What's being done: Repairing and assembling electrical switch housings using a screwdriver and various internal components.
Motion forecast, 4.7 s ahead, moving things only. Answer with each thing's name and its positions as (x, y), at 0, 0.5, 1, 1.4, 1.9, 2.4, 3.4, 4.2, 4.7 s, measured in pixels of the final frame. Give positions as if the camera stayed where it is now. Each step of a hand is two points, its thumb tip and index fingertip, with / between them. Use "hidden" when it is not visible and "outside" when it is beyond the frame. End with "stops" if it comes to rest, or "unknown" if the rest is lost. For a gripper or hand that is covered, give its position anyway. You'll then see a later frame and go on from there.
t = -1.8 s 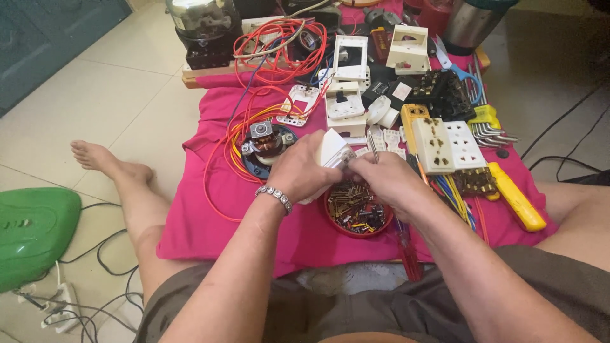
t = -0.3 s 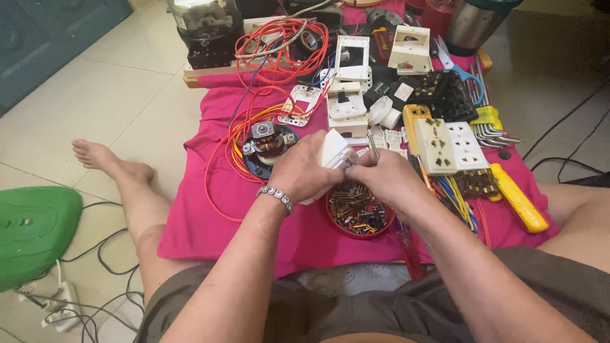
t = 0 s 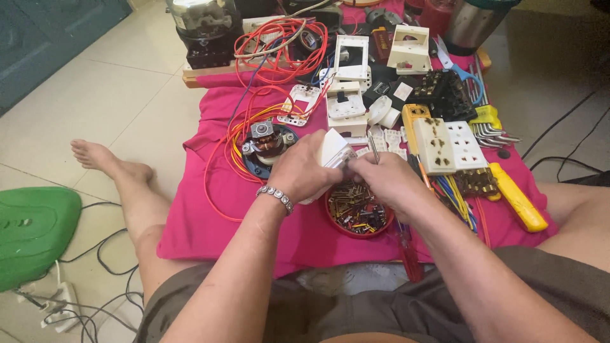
red-handled long screwdriver: (397, 217) (397, 217) (397, 217) (426, 215) (429, 212) (437, 211) (404, 227) (416, 199) (412, 203)
cream plastic switch box: (327, 156) (327, 156) (326, 156) (325, 157) (326, 157) (323, 153) (345, 158) (357, 204) (325, 169)
white switch faceplate: (339, 159) (340, 159) (338, 159) (337, 162) (338, 162) (334, 160) (355, 157) (355, 201) (335, 183)
left hand: (342, 176)/(329, 153) (340, 176)/(328, 153) (340, 175)/(328, 153) (339, 173)/(330, 153) (338, 175)/(329, 153) (333, 171)/(324, 149) (343, 127)/(322, 133) (361, 196)/(348, 176) (353, 175)/(322, 144)
right hand: (352, 166)/(353, 180) (351, 170)/(355, 176) (350, 166)/(351, 176) (374, 171)/(375, 177) (379, 185)/(382, 182) (412, 195)/(405, 188) (382, 177)/(371, 190) (391, 172)/(383, 185) (385, 189)/(400, 172)

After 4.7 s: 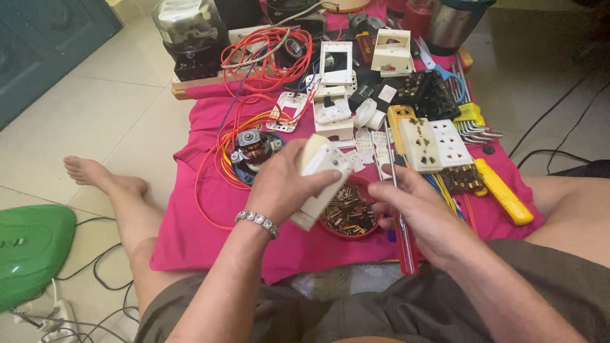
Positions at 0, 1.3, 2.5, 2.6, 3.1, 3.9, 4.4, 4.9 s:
red-handled long screwdriver: (397, 200) (395, 225) (399, 226) (400, 226) (399, 226) (398, 225) (395, 230) (394, 229)
cream plastic switch box: (311, 171) (318, 156) (315, 160) (315, 160) (313, 160) (321, 157) stops
white switch faceplate: (321, 185) (320, 168) (311, 176) (312, 176) (312, 176) (318, 176) stops
left hand: (338, 176)/(308, 147) (335, 174)/(316, 137) (328, 173)/(328, 162) (332, 173)/(330, 161) (331, 173)/(326, 160) (329, 187)/(321, 148) (330, 187)/(320, 149) (331, 188)/(320, 154)
right hand: (369, 188)/(386, 171) (403, 237)/(386, 213) (412, 236)/(395, 218) (412, 236)/(394, 219) (411, 236)/(393, 217) (412, 237)/(393, 219) (405, 241)/(383, 225) (400, 244)/(384, 227)

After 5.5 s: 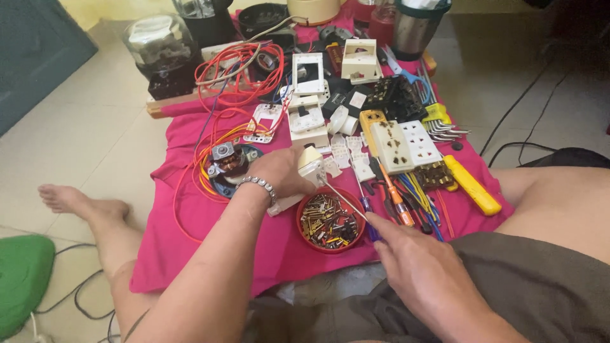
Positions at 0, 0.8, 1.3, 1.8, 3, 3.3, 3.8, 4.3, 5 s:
red-handled long screwdriver: (372, 225) (370, 239) (372, 237) (366, 236) (373, 245) (375, 239) (385, 231) (386, 224) (390, 222)
left hand: (310, 194)/(300, 163) (310, 193)/(300, 161) (310, 194)/(299, 161) (308, 195)/(298, 163) (311, 189)/(302, 172) (306, 189)/(299, 176) (308, 185)/(306, 165) (309, 186)/(303, 159) (311, 187)/(305, 159)
right hand: (381, 251)/(373, 218) (372, 250)/(357, 224) (384, 234)/(377, 245) (370, 244)/(357, 221) (373, 259)/(367, 245) (385, 245)/(369, 239) (395, 241)/(376, 244) (396, 232)/(387, 231) (393, 229)/(390, 227)

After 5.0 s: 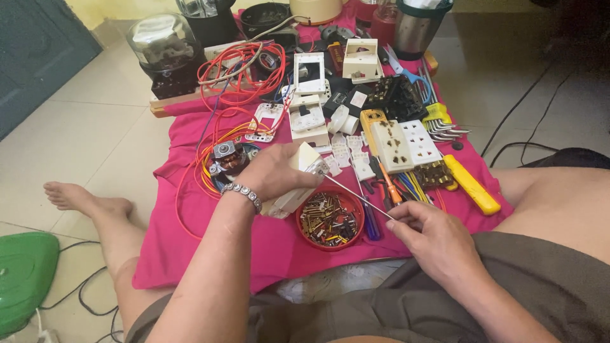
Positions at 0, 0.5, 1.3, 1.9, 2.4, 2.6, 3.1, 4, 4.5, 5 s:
red-handled long screwdriver: (392, 219) (393, 217) (392, 216) (389, 214) (397, 211) (393, 204) (357, 165) (374, 181) (371, 174) (363, 168)
cream plastic switch box: (298, 167) (297, 166) (298, 166) (299, 168) (304, 169) (305, 168) (306, 163) (281, 159) (274, 157) (288, 165)
white switch faceplate: (299, 190) (299, 190) (299, 191) (301, 192) (317, 177) (317, 176) (315, 171) (289, 168) (288, 164) (297, 156)
left hand: (314, 184)/(308, 157) (313, 183)/(308, 154) (315, 183)/(307, 156) (317, 186)/(305, 168) (316, 190)/(303, 167) (316, 190)/(304, 170) (324, 187)/(307, 164) (307, 169)/(284, 154) (309, 152)/(287, 140) (289, 127)/(286, 134)
right hand: (395, 226)/(391, 224) (396, 225)/(395, 223) (392, 223)/(392, 220) (390, 218)/(387, 212) (403, 216)/(398, 209) (403, 210)/(399, 205) (327, 174)/(332, 174) (356, 193)/(357, 192) (355, 185)/(353, 185) (330, 170)/(335, 174)

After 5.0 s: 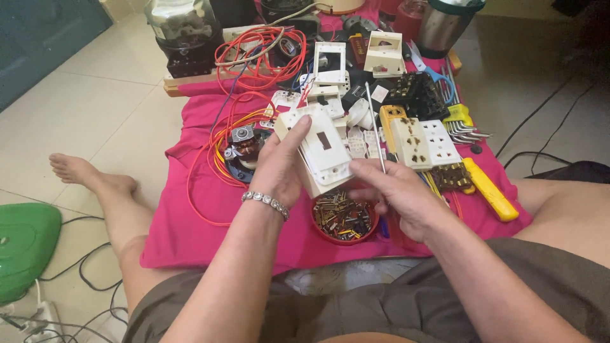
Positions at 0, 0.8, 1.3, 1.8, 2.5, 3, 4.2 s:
red-handled long screwdriver: (382, 164) (413, 139) (392, 97) (385, 172) (413, 133) (413, 191) (373, 185)
cream plastic switch box: (305, 154) (308, 143) (312, 146) (328, 126) (341, 57) stops
white switch faceplate: (321, 145) (361, 117) (332, 73) (339, 85) stops
small electric motor with round black base: (246, 150) (246, 150) (246, 150) (246, 150) (246, 150) (254, 145) (275, 146)
red bowl of screws: (344, 214) (344, 214) (344, 214) (344, 214) (344, 214) (344, 214) (332, 191)
left hand: (310, 115)/(304, 122) (306, 116)/(294, 122) (305, 120)/(302, 130) (316, 120)/(289, 128) (307, 157)/(295, 137) (255, 165)/(213, 149) (290, 149)/(263, 140)
right hand: (349, 163)/(351, 167) (374, 141)/(383, 137) (358, 98)/(370, 93) (352, 144)/(354, 156) (382, 139)/(388, 132) (399, 189)/(395, 171) (364, 194)/(363, 177)

